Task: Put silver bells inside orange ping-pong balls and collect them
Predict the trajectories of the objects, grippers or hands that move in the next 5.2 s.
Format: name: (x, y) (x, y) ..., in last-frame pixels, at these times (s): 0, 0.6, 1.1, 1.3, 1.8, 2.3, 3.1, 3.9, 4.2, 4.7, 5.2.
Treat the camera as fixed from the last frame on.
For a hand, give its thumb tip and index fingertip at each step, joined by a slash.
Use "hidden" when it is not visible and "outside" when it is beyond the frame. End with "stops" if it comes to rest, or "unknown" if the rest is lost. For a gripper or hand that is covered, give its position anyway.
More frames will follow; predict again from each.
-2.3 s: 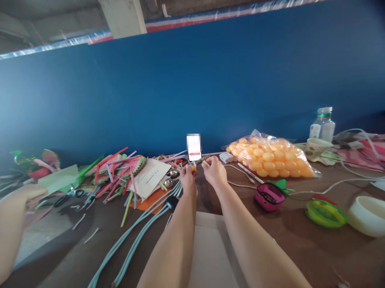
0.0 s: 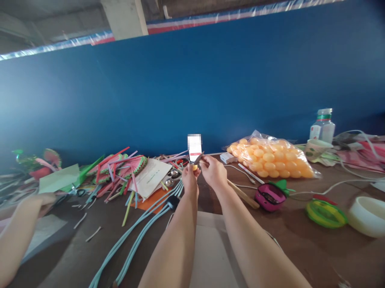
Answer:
hammer with wooden handle: (232, 186) (232, 186) (232, 186) (232, 186) (233, 187) (233, 186) (233, 187) (232, 187) (232, 188) (234, 194) (234, 194)
right hand: (203, 162)/(200, 158) (203, 163)/(201, 159) (203, 162)/(200, 159) (203, 162)/(200, 159) (203, 162)/(200, 161) (204, 159)/(202, 158) (203, 162)/(200, 161) (202, 164)/(200, 163) (202, 165)/(200, 164) (202, 176)/(202, 174) (203, 176)/(202, 176)

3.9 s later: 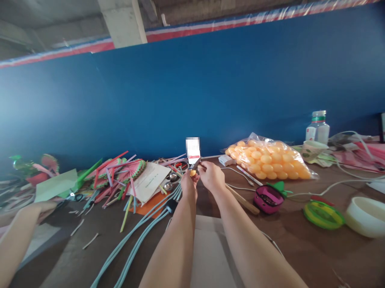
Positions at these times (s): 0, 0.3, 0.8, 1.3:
right hand: (201, 167)/(198, 166) (200, 168)/(198, 167) (201, 179)/(201, 177) (202, 179)/(201, 179)

